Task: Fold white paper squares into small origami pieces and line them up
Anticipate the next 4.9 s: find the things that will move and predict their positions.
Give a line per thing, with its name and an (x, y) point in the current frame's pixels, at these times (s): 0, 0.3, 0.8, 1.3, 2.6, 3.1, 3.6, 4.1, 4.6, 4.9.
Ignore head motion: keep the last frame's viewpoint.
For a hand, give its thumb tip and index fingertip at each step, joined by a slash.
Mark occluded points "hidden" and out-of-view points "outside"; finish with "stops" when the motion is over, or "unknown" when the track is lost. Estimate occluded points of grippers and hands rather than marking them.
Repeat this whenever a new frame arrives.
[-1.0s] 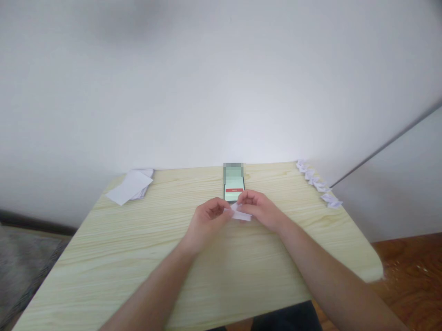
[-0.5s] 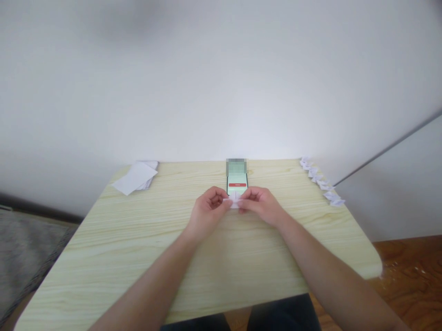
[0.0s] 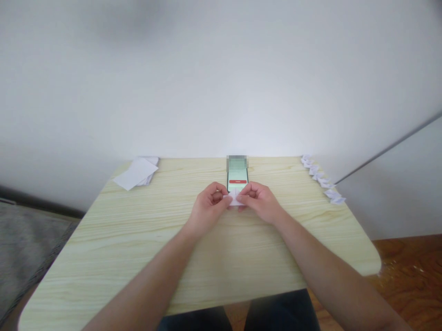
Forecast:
left hand: (232, 198)/(226, 197) (232, 199)/(231, 192) (232, 197)/(232, 202) (231, 196)/(232, 203) (232, 199)/(231, 205) (228, 194)/(227, 202) (228, 195)/(225, 203) (228, 195)/(225, 203) (228, 194)/(225, 203) (234, 202)/(230, 208)
right hand: (237, 198)/(243, 198) (238, 199)/(242, 199) (236, 201)/(237, 196) (235, 203)/(238, 203) (236, 202)/(240, 207) (238, 197)/(239, 204) (240, 195)/(241, 203) (241, 193)/(242, 204) (242, 189)/(246, 203) (239, 195)/(240, 194)

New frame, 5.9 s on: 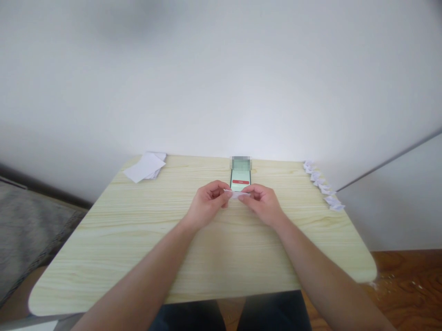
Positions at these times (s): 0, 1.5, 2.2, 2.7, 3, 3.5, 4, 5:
right hand: (240, 197)/(241, 195) (242, 197)/(242, 198) (239, 199)/(245, 199) (239, 200)/(247, 200) (239, 201)/(248, 201) (240, 199)/(240, 188) (238, 201)/(239, 200) (240, 197)/(241, 199)

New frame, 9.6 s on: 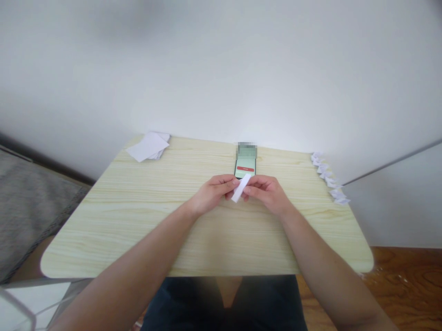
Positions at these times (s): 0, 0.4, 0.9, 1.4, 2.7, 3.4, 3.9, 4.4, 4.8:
left hand: (240, 181)/(238, 194) (242, 180)/(242, 196) (244, 186)/(243, 194) (242, 184)/(239, 195) (244, 184)/(242, 194) (243, 184)/(238, 195) (243, 185)/(237, 195) (241, 185)/(242, 179) (245, 190)/(247, 183)

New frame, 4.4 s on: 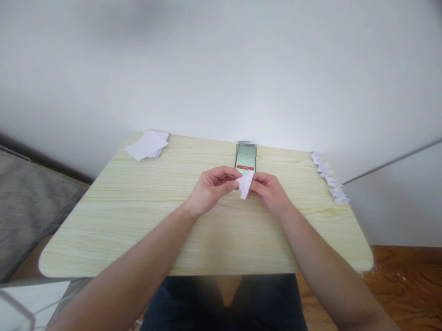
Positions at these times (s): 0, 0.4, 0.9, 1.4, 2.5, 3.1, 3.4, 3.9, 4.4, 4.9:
left hand: (240, 184)/(241, 178) (244, 188)/(246, 181) (243, 188)/(247, 183) (236, 178)/(236, 182) (240, 188)/(241, 186) (240, 188)/(241, 190) (242, 190)/(241, 193) (238, 186)/(235, 178) (231, 182)/(236, 179) (234, 186)/(241, 183)

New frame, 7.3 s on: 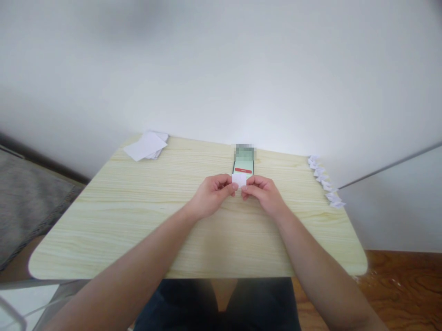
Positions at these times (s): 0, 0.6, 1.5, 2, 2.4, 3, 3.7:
left hand: (238, 185)/(233, 194) (237, 185)/(232, 195) (238, 185)/(237, 190) (238, 191)/(238, 187) (239, 188)/(237, 187) (237, 185)/(232, 186) (237, 186)/(230, 184)
right hand: (242, 188)/(244, 189) (243, 189)/(244, 195) (236, 193)/(237, 196) (244, 184)/(241, 191) (244, 184)/(241, 187) (244, 186)/(245, 186) (242, 185)/(248, 185)

